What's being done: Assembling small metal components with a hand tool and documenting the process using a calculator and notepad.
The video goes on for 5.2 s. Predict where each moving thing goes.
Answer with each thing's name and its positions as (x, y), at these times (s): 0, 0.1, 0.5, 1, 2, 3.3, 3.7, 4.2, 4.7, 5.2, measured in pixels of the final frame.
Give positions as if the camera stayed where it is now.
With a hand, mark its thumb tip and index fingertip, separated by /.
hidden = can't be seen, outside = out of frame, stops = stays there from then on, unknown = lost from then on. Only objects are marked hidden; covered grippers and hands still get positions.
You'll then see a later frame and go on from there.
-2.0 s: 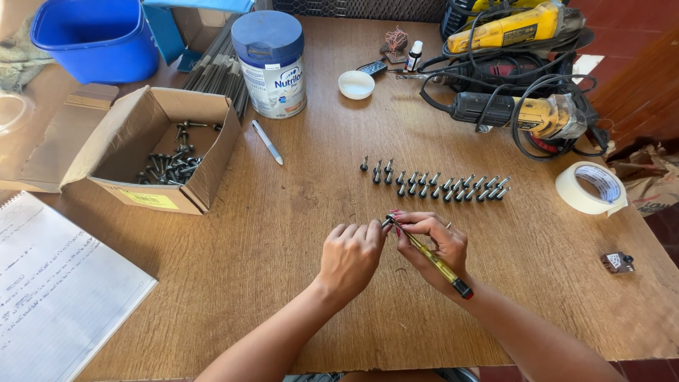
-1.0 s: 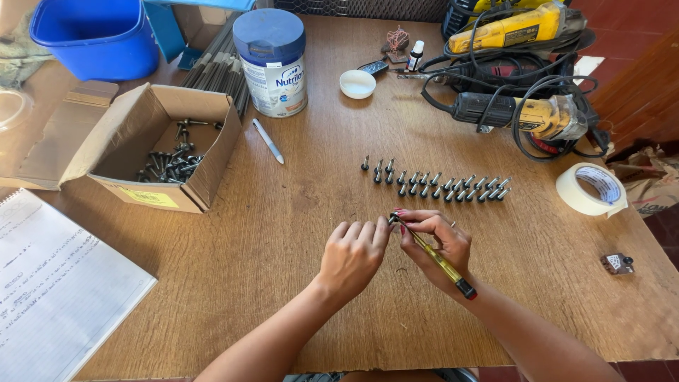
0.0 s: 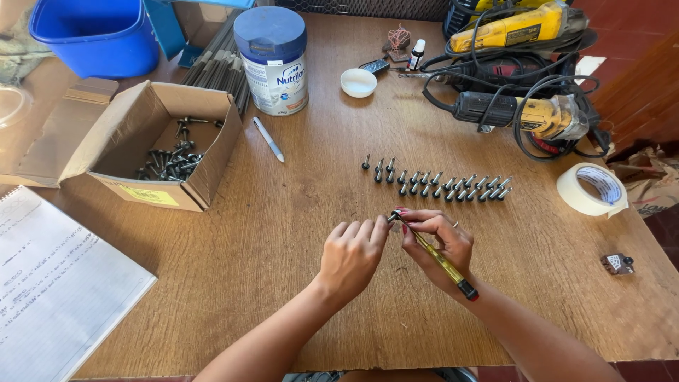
metal screw with black washer: (393, 218) (391, 218) (391, 218) (390, 220) (392, 221) (192, 125) hidden hidden hidden hidden
yellow screwdriver with black cap: (439, 260) (439, 260) (439, 263) (436, 261) (437, 262) (430, 275) (419, 259) (331, 154) (314, 162) (306, 166)
left hand: (383, 230)/(381, 219) (386, 229)/(380, 222) (391, 227)/(377, 236) (391, 228)/(378, 239) (382, 236)/(379, 226) (191, 145)/(228, 163) (183, 155)/(176, 165) outside outside outside
right hand: (403, 226)/(409, 232) (403, 227)/(410, 232) (404, 226)/(410, 232) (399, 228)/(405, 234) (400, 228)/(407, 234) (393, 245)/(400, 247) (382, 229)/(384, 226) (335, 187)/(336, 178) (324, 177)/(325, 172) (299, 184)/(296, 165)

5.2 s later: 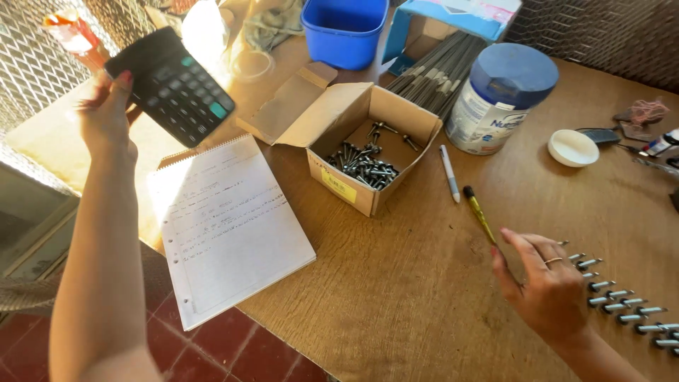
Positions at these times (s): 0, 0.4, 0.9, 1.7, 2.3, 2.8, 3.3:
black desk calculator: (170, 88) (475, 308) outside outside outside outside outside
left hand: (126, 74)/(120, 66) (426, 245)/(426, 226) outside/(627, 371) outside outside (642, 378)/(633, 354) outside/(619, 336)
right hand: (500, 250)/(507, 230) (550, 325)/(525, 285) outside outside outside outside outside

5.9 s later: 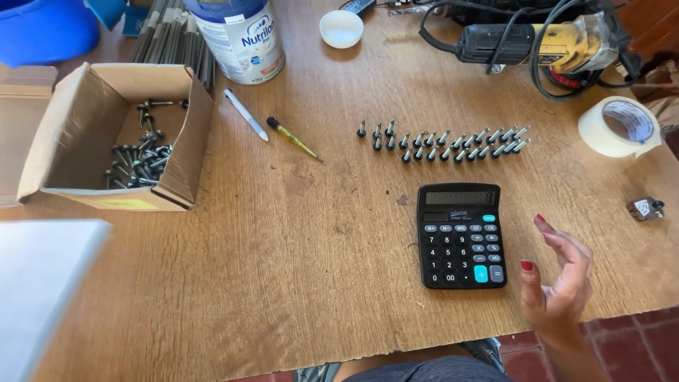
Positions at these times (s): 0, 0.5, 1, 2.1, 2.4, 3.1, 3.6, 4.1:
spiral notepad with handwriting: hidden (247, 273) (309, 252) (303, 250) stops
right hand: (526, 266)/(549, 238) (548, 269)/(562, 241) (533, 296)/(547, 266) (459, 284)/(491, 269) (456, 285)/(485, 270) (444, 304)/(457, 291) (451, 302)/(460, 290) (448, 305)/(452, 293)

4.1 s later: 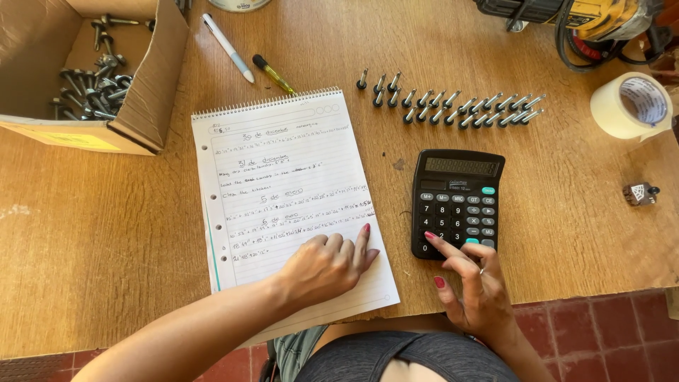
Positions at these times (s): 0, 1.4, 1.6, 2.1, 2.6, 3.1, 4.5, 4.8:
right hand: (440, 277)/(446, 266) (428, 286)/(460, 263) (463, 282)/(485, 275) (473, 268)/(482, 272) (420, 287)/(439, 270) (444, 268)/(466, 255) (458, 284)/(473, 273) (461, 286)/(485, 268)

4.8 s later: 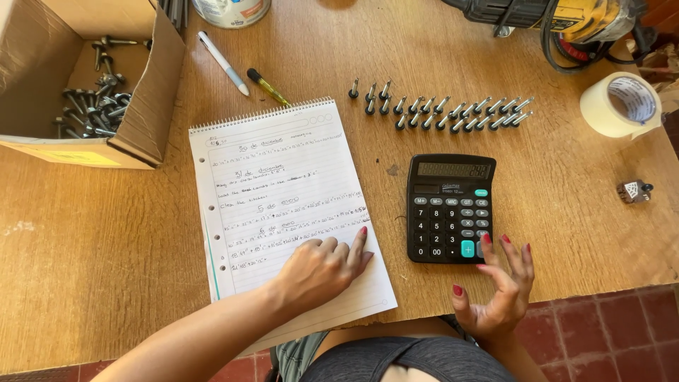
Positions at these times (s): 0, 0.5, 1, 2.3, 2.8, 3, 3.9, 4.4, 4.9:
left hand: (366, 261)/(365, 230) (365, 259)/(365, 229) (364, 261)/(366, 230) (338, 308)/(319, 273) (304, 340)/(267, 297) (307, 341)/(266, 298) (288, 329)/(268, 297) (302, 337)/(268, 296) (302, 341)/(268, 295)
right hand: (456, 289)/(479, 271) (501, 228)/(507, 202) (505, 187)/(507, 168) (497, 197)/(497, 171) (479, 283)/(465, 257) (482, 277)/(468, 252) (460, 273)/(452, 251) (450, 273)/(445, 268) (446, 271)/(439, 265)

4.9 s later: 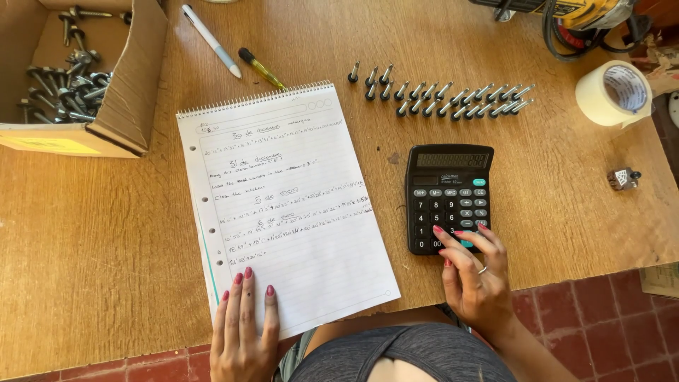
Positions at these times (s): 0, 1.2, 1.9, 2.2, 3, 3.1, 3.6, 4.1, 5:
left hand: (307, 334)/(270, 289) (302, 329)/(270, 290) (267, 312)/(271, 294) (284, 323)/(267, 291) (321, 339)/(267, 289) (320, 350)/(258, 290) (380, 234)/(358, 191) (421, 152)/(420, 140) (360, 155)/(361, 139)
right hand: (450, 260)/(442, 254) (479, 264)/(472, 261) (487, 259)/(469, 262) (478, 268)/(468, 261) (448, 278)/(438, 270) (478, 282)/(468, 269) (505, 272)/(495, 267) (490, 276)/(479, 264) (496, 271)/(490, 263)

